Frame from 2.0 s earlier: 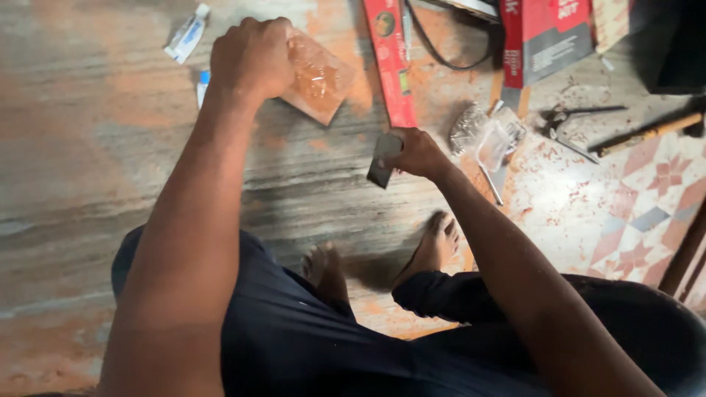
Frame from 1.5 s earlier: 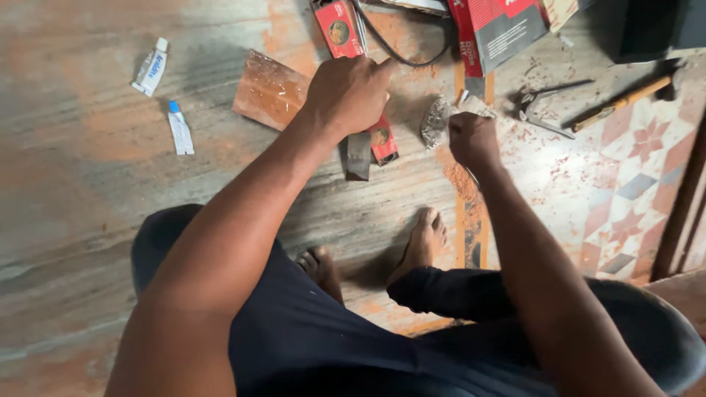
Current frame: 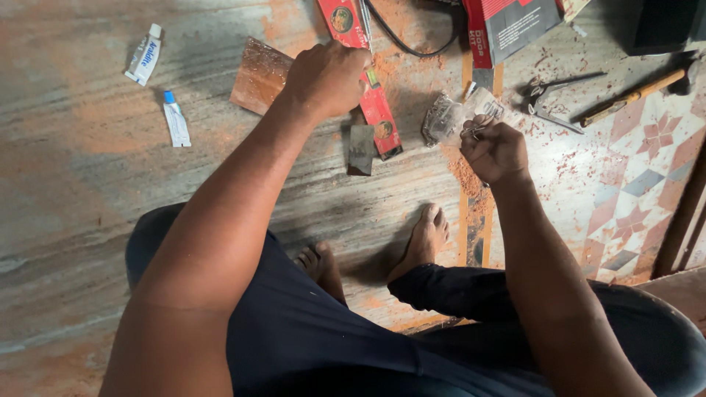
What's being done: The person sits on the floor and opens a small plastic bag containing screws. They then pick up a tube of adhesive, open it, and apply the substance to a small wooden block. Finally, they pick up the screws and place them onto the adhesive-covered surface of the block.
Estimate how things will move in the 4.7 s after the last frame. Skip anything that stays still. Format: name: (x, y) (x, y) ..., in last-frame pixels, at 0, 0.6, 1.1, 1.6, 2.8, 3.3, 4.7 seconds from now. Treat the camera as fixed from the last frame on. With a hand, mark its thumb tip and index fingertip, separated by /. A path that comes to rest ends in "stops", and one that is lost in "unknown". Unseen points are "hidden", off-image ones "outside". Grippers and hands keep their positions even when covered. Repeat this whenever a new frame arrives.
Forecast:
clear plastic bag of screws: (456, 116) (487, 122) (487, 122) (452, 118) (441, 122) stops
handful of screws: (472, 130) (369, 88) (372, 97) (367, 106) (396, 121) (439, 121) hidden
left hand: (360, 84)/(361, 71) (357, 40)/(393, 64) (379, 59)/(397, 82) (377, 61)/(382, 89) (406, 84)/(424, 112) (435, 73)/(453, 95) (325, 173)/(335, 171)
right hand: (489, 131)/(484, 126) (391, 94)/(372, 78) (453, 76)/(452, 58) (432, 132)/(442, 115) (477, 131)/(473, 128) (457, 128)/(446, 119) (74, 160)/(63, 155)

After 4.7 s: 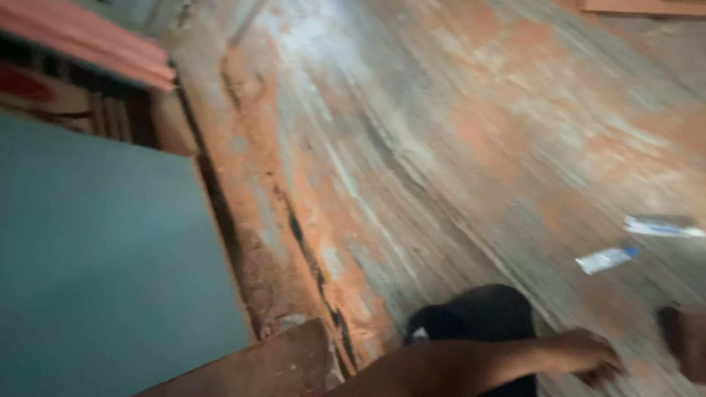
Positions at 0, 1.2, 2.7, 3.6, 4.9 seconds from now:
flat metal scraper plate: (657, 377) (657, 377) (657, 377) (657, 377) (678, 373)
handful of screws: hidden hidden (589, 296) (593, 289) (579, 282)
metal screw: hidden (700, 258) outside outside outside
left hand: (615, 360)/(618, 367) (596, 291)/(608, 302) (612, 280)/(621, 294) (608, 270)/(621, 291) (593, 263)/(602, 281)
right hand: (532, 162)/(533, 155) (705, 279)/outside outside outside outside

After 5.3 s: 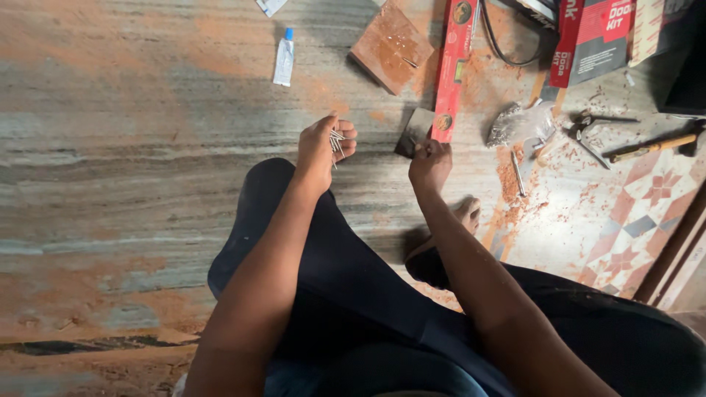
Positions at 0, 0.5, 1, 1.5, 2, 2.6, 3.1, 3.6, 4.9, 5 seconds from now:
flat metal scraper plate: (416, 132) (382, 123) (371, 109) stops
metal screw: (426, 150) (391, 131) (376, 118) stops
metal screw: hidden hidden hidden hidden hidden (392, 36) (383, 43) hidden (378, 100) (378, 100)
left hand: (332, 115)/(348, 126) (329, 114)/(346, 123) (329, 112)/(344, 123) (321, 106)/(341, 111) (324, 100)/(361, 113) (338, 114)/(356, 116) (336, 115)/(355, 118) stops
right hand: (420, 146)/(423, 145) (395, 133)/(398, 133) (423, 64)/(425, 53) (409, 115)/(410, 116) (357, 130)/(357, 118) (401, 42)/(397, 34) (396, 52)/(387, 45) (402, 89)/(395, 82) (407, 25)/(407, 16) (399, 29)/(403, 17)

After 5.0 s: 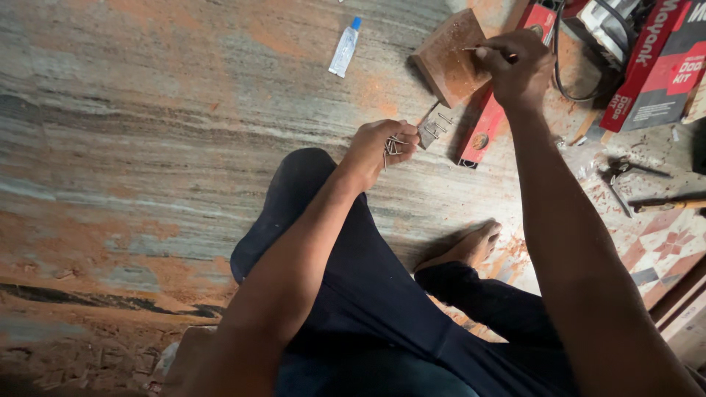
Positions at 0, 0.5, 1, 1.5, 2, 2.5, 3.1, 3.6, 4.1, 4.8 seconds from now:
metal screw: (470, 49) (474, 51) (466, 69) (451, 114) hidden hidden hidden hidden hidden hidden
metal screw: hidden hidden hidden hidden (406, 142) (494, 72) (472, 52) (472, 63) (450, 117) hidden
left hand: (402, 122)/(413, 130) (405, 123)/(414, 132) (403, 121)/(413, 130) (394, 110)/(415, 123) (388, 104)/(421, 128) (402, 122)/(417, 132) (404, 125)/(415, 134) (404, 125)/(416, 134) (404, 122)/(416, 130) (388, 103)/(420, 124)
right hand: (484, 52)/(492, 42) (491, 58)/(483, 56) (485, 76)/(479, 73) (460, 117)/(457, 112) (409, 144)/(410, 135) (499, 79)/(496, 60) (491, 56)/(488, 56) (488, 78)/(485, 70) (457, 127)/(460, 129) (417, 147)/(423, 136)

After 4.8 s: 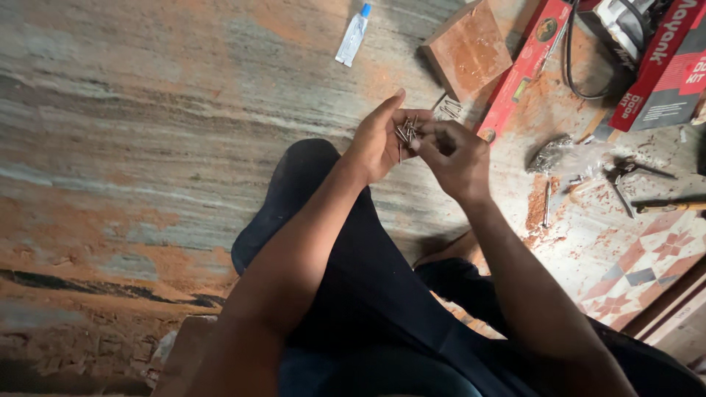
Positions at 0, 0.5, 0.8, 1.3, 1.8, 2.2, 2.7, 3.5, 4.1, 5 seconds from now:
metal screw: (416, 138) (454, 113) (476, 41) (473, 67) (479, 72) (466, 108) hidden hidden hidden hidden
metal screw: hidden hidden hidden hidden hidden hidden hidden (430, 139) (493, 71) (474, 59)
left hand: (398, 92)/(429, 116) (410, 106)/(428, 119) (412, 110)/(425, 123) (415, 111)/(427, 123) (414, 110)/(424, 121) (412, 109)/(423, 119) (407, 110)/(421, 119) (403, 92)/(435, 115) (410, 102)/(424, 115) (411, 103)/(425, 116)
right hand: (424, 140)/(431, 129) (460, 113)/(468, 97) (489, 44)/(495, 36) (498, 61)/(488, 63) (486, 86)/(488, 78) (478, 117)/(477, 116) (463, 116)/(465, 116) (419, 127)/(422, 122) (492, 75)/(497, 58) (484, 67)/(479, 63)

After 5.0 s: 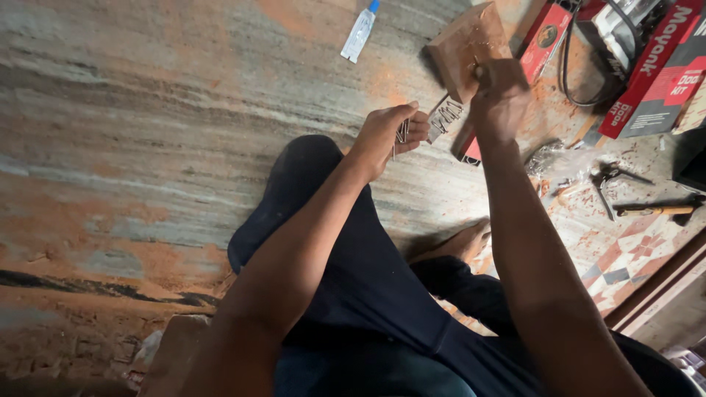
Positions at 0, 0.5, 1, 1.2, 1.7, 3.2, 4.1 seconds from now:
metal screw: (475, 65) (464, 75) (449, 112) hidden hidden hidden hidden
metal screw: hidden hidden hidden hidden (415, 126) (483, 67) hidden
left hand: (413, 105)/(425, 119) (414, 106)/(425, 119) (410, 106)/(423, 118) (407, 100)/(423, 117) (398, 89)/(433, 124) (413, 117)/(423, 125) (390, 84)/(431, 112)
right hand: (485, 73)/(481, 70) (471, 90)/(465, 86) (454, 123)/(451, 121) (462, 122)/(464, 117) (417, 128)/(420, 124) (495, 85)/(489, 70) (455, 127)/(455, 122)

